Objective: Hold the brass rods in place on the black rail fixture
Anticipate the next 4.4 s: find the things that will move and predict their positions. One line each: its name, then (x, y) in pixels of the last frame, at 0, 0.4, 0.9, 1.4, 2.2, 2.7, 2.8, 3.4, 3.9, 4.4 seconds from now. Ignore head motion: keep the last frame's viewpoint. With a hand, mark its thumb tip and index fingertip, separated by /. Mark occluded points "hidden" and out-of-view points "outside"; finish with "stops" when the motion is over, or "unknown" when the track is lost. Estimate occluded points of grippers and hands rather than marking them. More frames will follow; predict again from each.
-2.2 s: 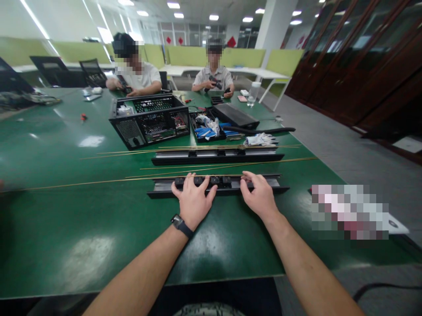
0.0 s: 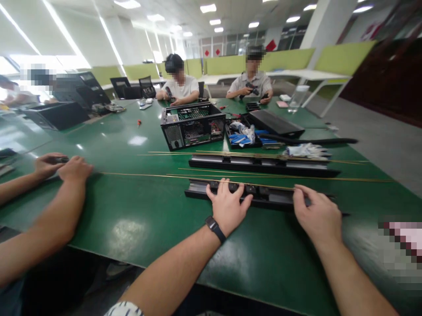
thin brass rod: (191, 177) (190, 179) (193, 179) (198, 180) (213, 181) (224, 182) (229, 183) (238, 184) (242, 185) (252, 185)
right hand: (299, 191)/(296, 187) (307, 191)/(305, 186) (309, 190)/(305, 189) (311, 191)/(307, 190) (299, 192)/(294, 189) (295, 191)/(292, 188) (306, 191)/(300, 191) (301, 191)/(296, 190) (295, 192)/(292, 189) (307, 191)/(303, 191)

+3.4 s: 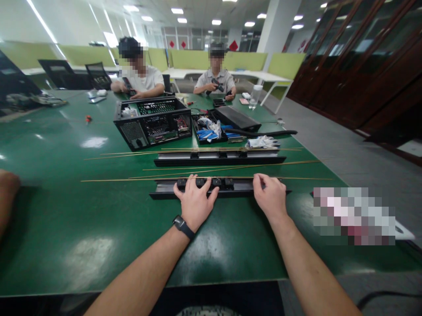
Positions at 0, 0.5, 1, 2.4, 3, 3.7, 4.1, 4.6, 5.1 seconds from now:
thin brass rod: (206, 178) (210, 178) (218, 177) (234, 178) (235, 178) (235, 178) (238, 177) (247, 178) (251, 178)

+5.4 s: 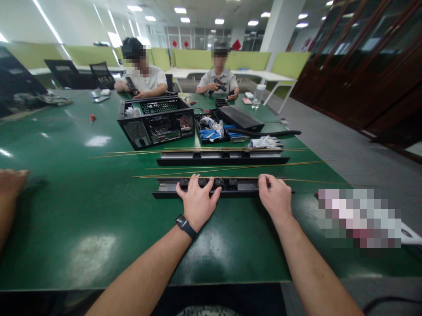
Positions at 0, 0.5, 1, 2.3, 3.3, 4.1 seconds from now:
thin brass rod: (256, 178) (261, 178) (265, 179) (279, 179) (284, 179) (286, 179)

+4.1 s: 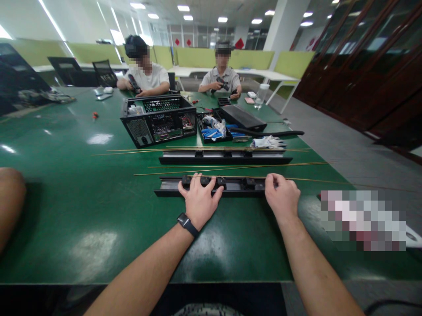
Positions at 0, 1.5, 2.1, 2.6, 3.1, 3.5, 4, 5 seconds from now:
thin brass rod: (289, 179) (290, 179) (294, 180) (295, 180) (295, 179) (299, 180) (303, 180) (316, 179)
right hand: (270, 176)/(268, 176) (263, 177)/(261, 176) (268, 177)/(266, 176) (267, 177)/(264, 177) (264, 177)/(263, 178) (270, 177)/(267, 178) (272, 176)/(271, 178) (290, 176)/(289, 178)

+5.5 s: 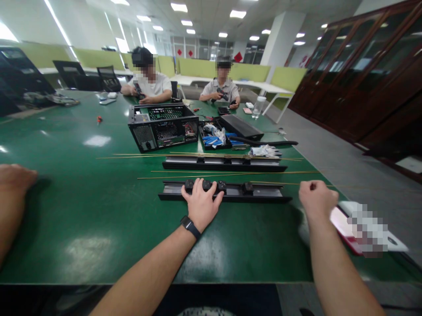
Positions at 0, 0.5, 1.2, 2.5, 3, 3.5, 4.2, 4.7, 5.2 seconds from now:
thin brass rod: (323, 184) (268, 170) (224, 169) (228, 171) (229, 170) (229, 170) (229, 170) hidden hidden
black rail with several clips: (225, 192) (225, 192) (225, 192) (225, 192) (225, 192) (225, 192) (223, 184) (222, 177) hidden
black rail with brass rod bundle: (225, 163) (225, 163) (225, 163) (225, 163) (225, 163) (225, 164) (230, 153) (231, 158) (229, 172)
left hand: (221, 192)/(217, 184) (221, 192)/(217, 184) (221, 192)/(217, 183) (222, 191)/(217, 183) (220, 187)/(215, 179) (221, 186)/(215, 178) (221, 185)/(215, 177) (220, 176)/(216, 170) unknown
right hand: (307, 182)/(305, 185) (268, 165)/(269, 171) (210, 164)/(216, 170) (219, 169)/(220, 173) (225, 161)/(232, 148) (223, 169)/(226, 156) (229, 159)/(234, 145) (235, 166)/(240, 149) (235, 181)/(239, 163)

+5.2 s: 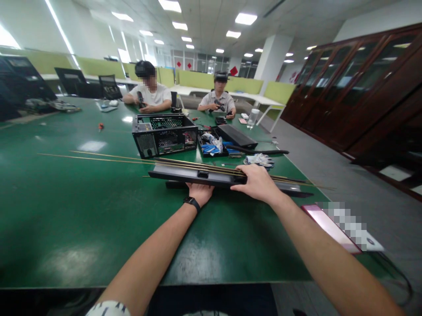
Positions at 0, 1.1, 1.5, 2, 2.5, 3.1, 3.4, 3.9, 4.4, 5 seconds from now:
black rail with several clips: hidden (220, 182) (220, 182) (220, 182) (219, 180) (217, 174) stops
black rail with brass rod bundle: (226, 178) (222, 201) (222, 211) (222, 210) (221, 208) (221, 208) (221, 208) (221, 208) (223, 200) (222, 199)
right hand: (231, 186)/(235, 170) (227, 211)/(229, 192) (223, 219)/(224, 201) (222, 206)/(224, 191) (237, 185)/(237, 174) (232, 179)/(234, 168) (230, 177)/(232, 165) (244, 182)/(246, 169) (269, 193)/(270, 188) (268, 192)/(269, 189)

